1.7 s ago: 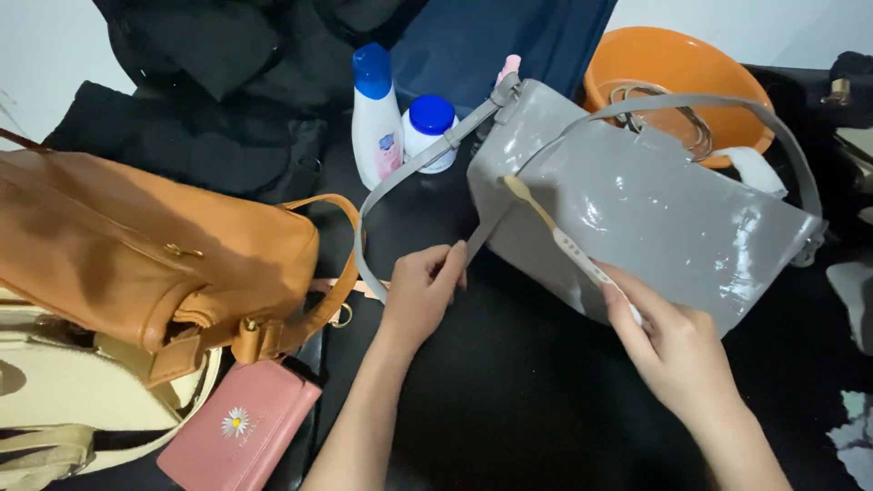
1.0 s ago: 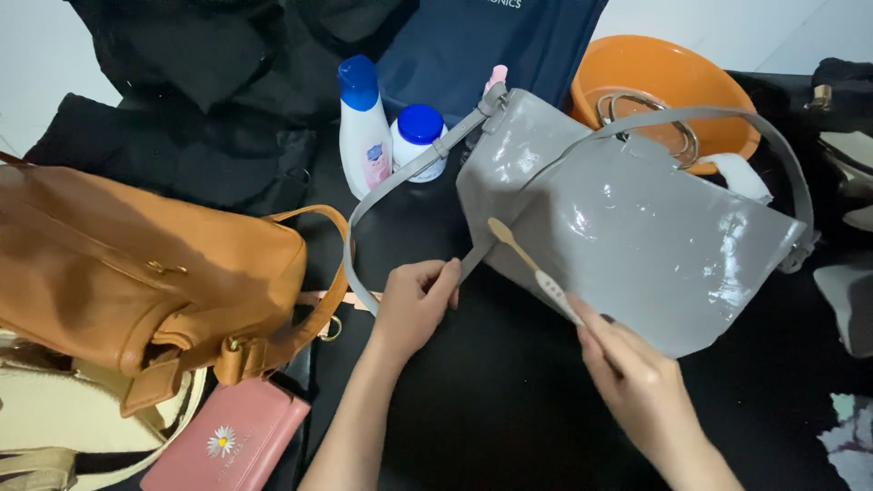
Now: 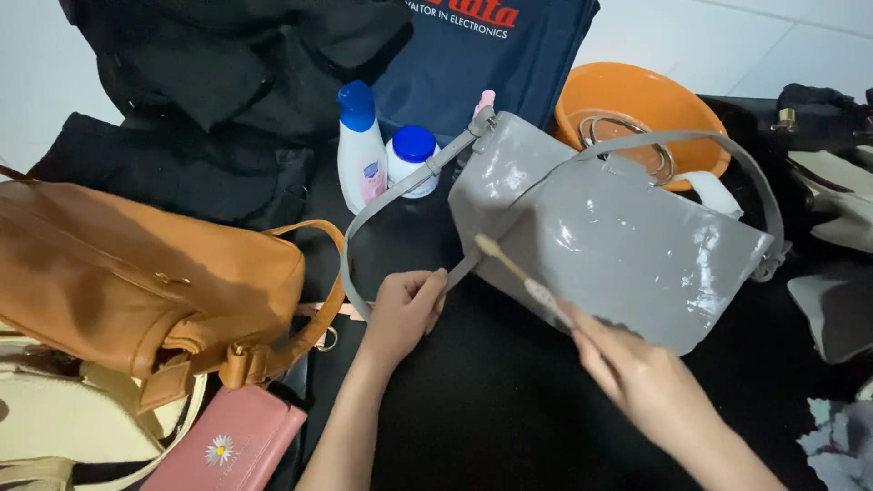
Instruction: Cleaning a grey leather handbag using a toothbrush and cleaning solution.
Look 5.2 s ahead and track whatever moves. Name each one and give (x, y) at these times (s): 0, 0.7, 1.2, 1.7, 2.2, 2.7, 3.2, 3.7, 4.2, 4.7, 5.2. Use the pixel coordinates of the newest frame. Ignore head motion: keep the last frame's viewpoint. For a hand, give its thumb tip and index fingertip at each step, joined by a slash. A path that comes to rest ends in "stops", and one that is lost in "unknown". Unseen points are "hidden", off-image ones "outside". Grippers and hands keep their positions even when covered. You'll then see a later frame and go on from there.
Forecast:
white and yellow toothbrush: (539, 292) (539, 289) (543, 298) (565, 262) (526, 299) (562, 273) (549, 280) (568, 283) (592, 285) (608, 298) (623, 305)
right hand: (582, 354)/(566, 302) (588, 357)/(570, 299) (591, 359)/(574, 308) (598, 330)/(582, 281) (585, 363)/(564, 305) (597, 346)/(582, 296) (589, 341)/(571, 289) (603, 338)/(596, 306) (627, 338)/(622, 319) (643, 353)/(647, 331) (659, 354)/(666, 342)

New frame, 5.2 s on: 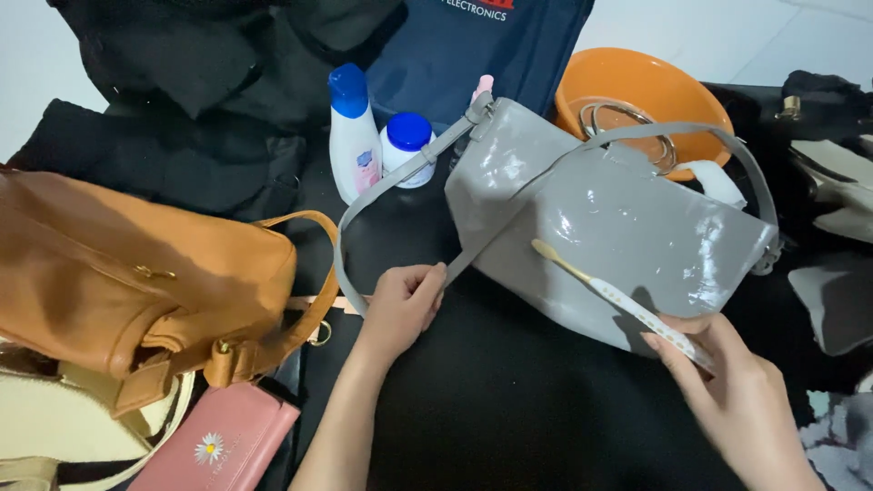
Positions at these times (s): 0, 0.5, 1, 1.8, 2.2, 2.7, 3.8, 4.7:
white and yellow toothbrush: (622, 300) (631, 301) (633, 297) (754, 276) (732, 282) (621, 255) (585, 240) (625, 206)
right hand: (658, 350)/(666, 338) (665, 350)/(658, 313) (667, 348)/(681, 347) (710, 334)/(725, 387) (681, 332)/(698, 417) (647, 311)/(640, 330) (615, 287)/(615, 271) (652, 256)/(650, 240)

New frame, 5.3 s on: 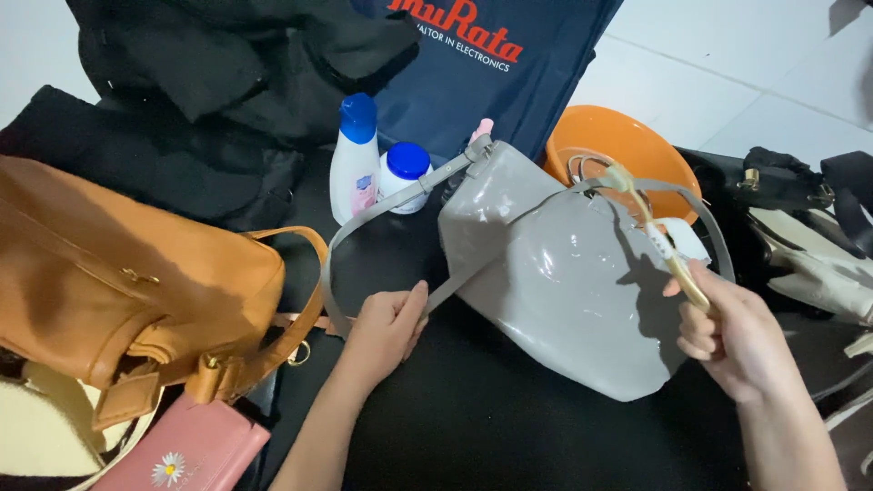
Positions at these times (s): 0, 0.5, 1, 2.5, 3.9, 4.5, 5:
white and yellow toothbrush: (660, 243) (538, 312) (564, 285) (530, 336) (656, 423) (596, 293) (586, 296)
grey leather handbag: (578, 273) (582, 270) (583, 273) (589, 274) (606, 285) (587, 283) (561, 278)
left hand: (428, 285)/(416, 333) (427, 285)/(417, 334) (427, 286)/(416, 333) (429, 285)/(420, 338) (528, 296)/(517, 336) (502, 260)/(486, 305) (459, 362)/(438, 339)
right hand: (697, 263)/(665, 293) (579, 350)/(569, 327) (590, 343)/(585, 317) (568, 389)/(565, 358) (648, 465)/(640, 445) (607, 345)/(614, 308) (595, 344)/(601, 312)

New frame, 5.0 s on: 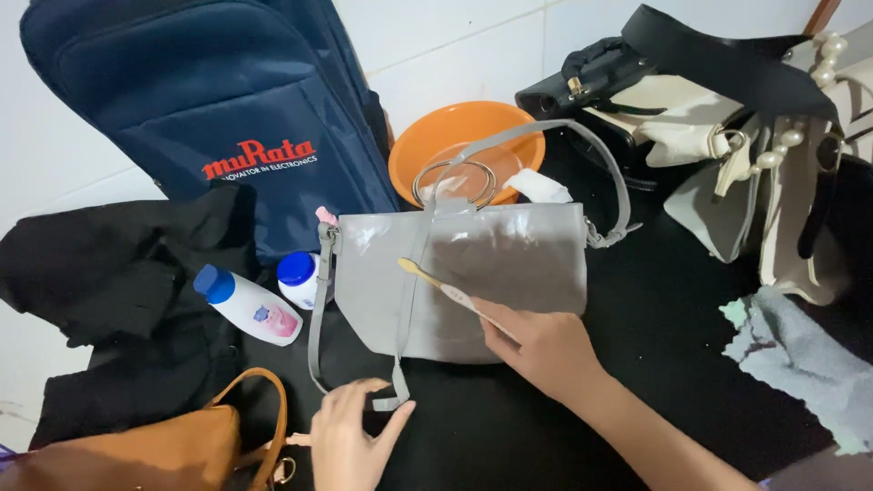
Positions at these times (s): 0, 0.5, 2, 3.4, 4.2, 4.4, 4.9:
white and yellow toothbrush: (457, 296) (455, 297) (461, 323) (417, 373) (452, 345) (467, 314) (461, 331)
left hand: (408, 402)/(387, 392) (385, 396)/(383, 399) (362, 369)/(383, 394) stops
right hand: (489, 328)/(474, 301) (489, 328)/(474, 299) (489, 381)/(477, 346) (462, 421)/(441, 376) (503, 391)/(475, 355) (515, 370)/(492, 331) (518, 363)/(493, 338)

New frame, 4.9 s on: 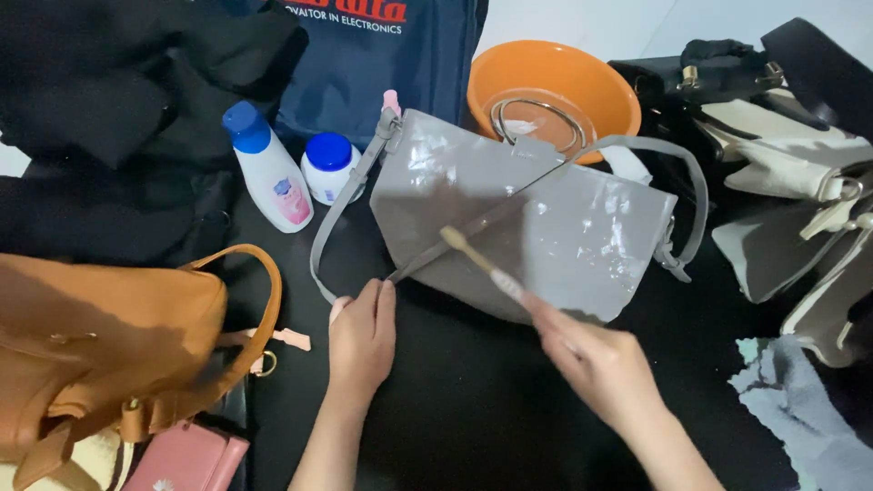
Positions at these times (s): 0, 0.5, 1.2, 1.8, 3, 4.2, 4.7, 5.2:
white and yellow toothbrush: (505, 281) (629, 240) (501, 268) (532, 266) (507, 281) (510, 278) (521, 269) (544, 258)
left hand: (385, 288)/(392, 319) (371, 265)/(383, 293) (374, 265)/(382, 305) stops
right hand: (555, 332)/(540, 298) (631, 292)/(652, 269) (539, 301)/(527, 292) (560, 299)/(553, 279) (533, 310)/(524, 296) (537, 309)/(528, 293) (549, 302)/(541, 286) (561, 299)/(561, 281)

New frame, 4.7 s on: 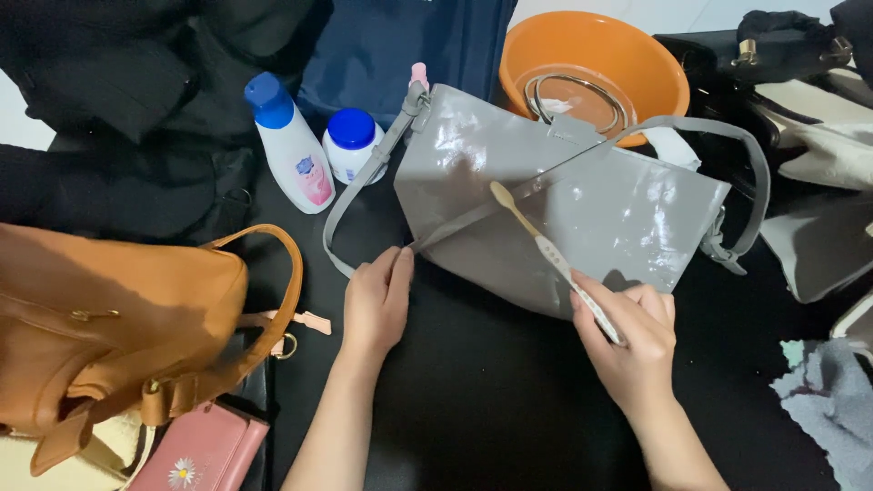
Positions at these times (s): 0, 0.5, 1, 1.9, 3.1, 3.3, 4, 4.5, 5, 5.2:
white and yellow toothbrush: (554, 258) (579, 246) (555, 255) (562, 251) (572, 256) (667, 233) (541, 283) (561, 276) (577, 272) (644, 247)
right hand: (582, 294)/(576, 277) (596, 291)/(598, 272) (583, 294)/(576, 278) (587, 292)/(583, 272) (597, 299)/(599, 285) (671, 280)/(674, 262) (579, 315)/(584, 297) (600, 307)/(599, 288) (613, 306)/(614, 291) (657, 289)/(659, 272)

